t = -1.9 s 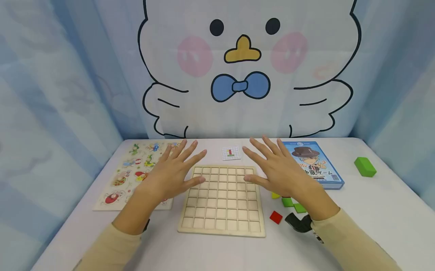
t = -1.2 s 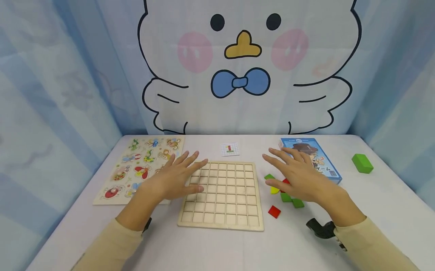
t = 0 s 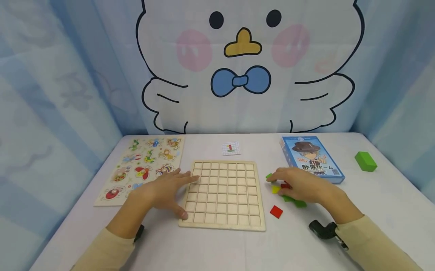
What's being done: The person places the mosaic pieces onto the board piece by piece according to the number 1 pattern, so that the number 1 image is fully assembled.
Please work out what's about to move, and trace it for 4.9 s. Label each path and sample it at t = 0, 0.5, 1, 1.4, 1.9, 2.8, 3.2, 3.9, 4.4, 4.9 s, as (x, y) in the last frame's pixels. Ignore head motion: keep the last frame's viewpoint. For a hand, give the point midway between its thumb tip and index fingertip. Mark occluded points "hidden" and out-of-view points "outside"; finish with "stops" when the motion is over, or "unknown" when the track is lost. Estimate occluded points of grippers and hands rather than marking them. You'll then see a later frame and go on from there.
yellow mosaic tile: (275, 190) (276, 190) (274, 184) (263, 180) (250, 172) (227, 164) (221, 166) (215, 170) stops
right hand: (273, 188) (273, 192) (273, 185) (263, 181) (249, 173) (228, 165) (222, 167) (216, 170) stops

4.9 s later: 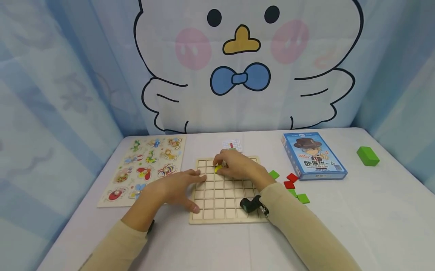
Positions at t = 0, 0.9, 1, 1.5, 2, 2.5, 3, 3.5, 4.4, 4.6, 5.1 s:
right hand: (216, 168) (220, 166) (220, 166) (222, 167) (236, 165) (252, 169) (266, 179) (275, 190) (282, 204) stops

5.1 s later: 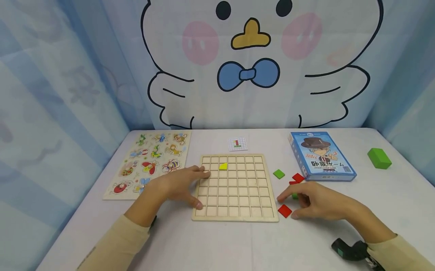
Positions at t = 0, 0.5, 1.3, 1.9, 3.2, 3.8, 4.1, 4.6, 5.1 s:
red square mosaic tile: (285, 211) (284, 205) (278, 175) (266, 167) (241, 149) (234, 154) (232, 160) (232, 166) (232, 166)
right hand: (286, 208) (283, 203) (278, 176) (267, 168) (242, 150) (235, 154) (233, 159) (233, 162) (232, 162)

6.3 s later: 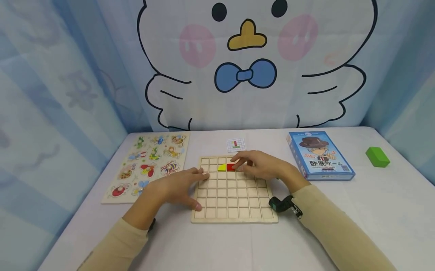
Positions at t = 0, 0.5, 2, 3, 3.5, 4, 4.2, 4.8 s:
red square mosaic tile: hidden (294, 185) (294, 185) (294, 185) (294, 185) (294, 183) (292, 177) (286, 170)
right hand: (236, 165) (252, 164) (289, 178) (294, 185) (292, 183) (291, 180) (291, 177) (285, 172)

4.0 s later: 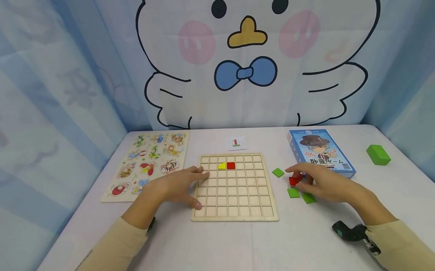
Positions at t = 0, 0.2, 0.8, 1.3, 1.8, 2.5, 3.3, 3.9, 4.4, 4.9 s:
red square mosaic tile: (294, 181) (292, 176) (286, 169) (278, 165) (266, 161) (248, 159) (232, 165) (231, 171) stops
right hand: (291, 179) (291, 176) (286, 171) (277, 166) (266, 163) (249, 160) (233, 164) (231, 168) (233, 168) (244, 166)

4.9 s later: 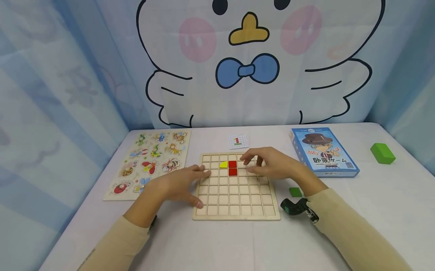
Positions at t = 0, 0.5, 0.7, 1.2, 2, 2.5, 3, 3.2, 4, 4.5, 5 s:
red square mosaic tile: (301, 174) (301, 174) (301, 174) (301, 174) (301, 174) (298, 178) (295, 175) (293, 166) (276, 160) (262, 159) (247, 160)
right hand: (246, 165) (266, 166) (271, 167) (283, 170) (294, 173) (293, 177) (293, 173) (291, 166) (277, 161) (264, 161) (247, 161)

